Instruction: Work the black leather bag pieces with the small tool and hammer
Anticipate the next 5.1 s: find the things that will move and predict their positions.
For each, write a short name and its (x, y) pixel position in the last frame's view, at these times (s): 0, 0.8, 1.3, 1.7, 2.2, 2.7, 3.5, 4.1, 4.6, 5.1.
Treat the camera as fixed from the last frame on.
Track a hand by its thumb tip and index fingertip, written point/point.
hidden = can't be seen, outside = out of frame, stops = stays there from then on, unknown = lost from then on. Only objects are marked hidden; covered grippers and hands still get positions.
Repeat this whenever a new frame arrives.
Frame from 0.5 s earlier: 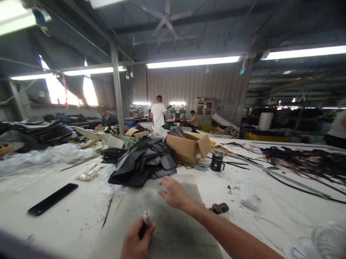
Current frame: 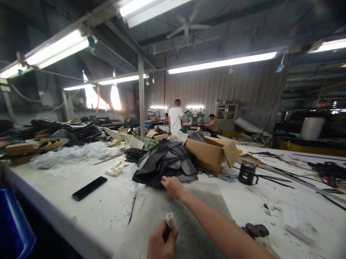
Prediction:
black leather bag piece: (158, 180) (185, 209) (183, 210) (183, 208) (193, 206) (192, 209) (237, 208) (264, 255) outside hidden
right hand: (164, 187)/(162, 184) (206, 205)/(207, 204) (200, 210)/(203, 202) (202, 203)/(205, 201) (209, 215)/(210, 216) (206, 212)/(209, 220) (280, 223)/(261, 202) outside unknown

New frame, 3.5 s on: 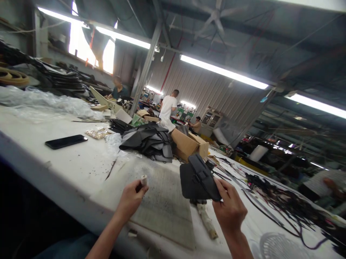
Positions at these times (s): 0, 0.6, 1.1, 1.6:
black leather bag piece: (198, 180) (205, 205) (220, 245) outside
right hand: (220, 191)/(215, 178) (235, 229)/(224, 210) unknown

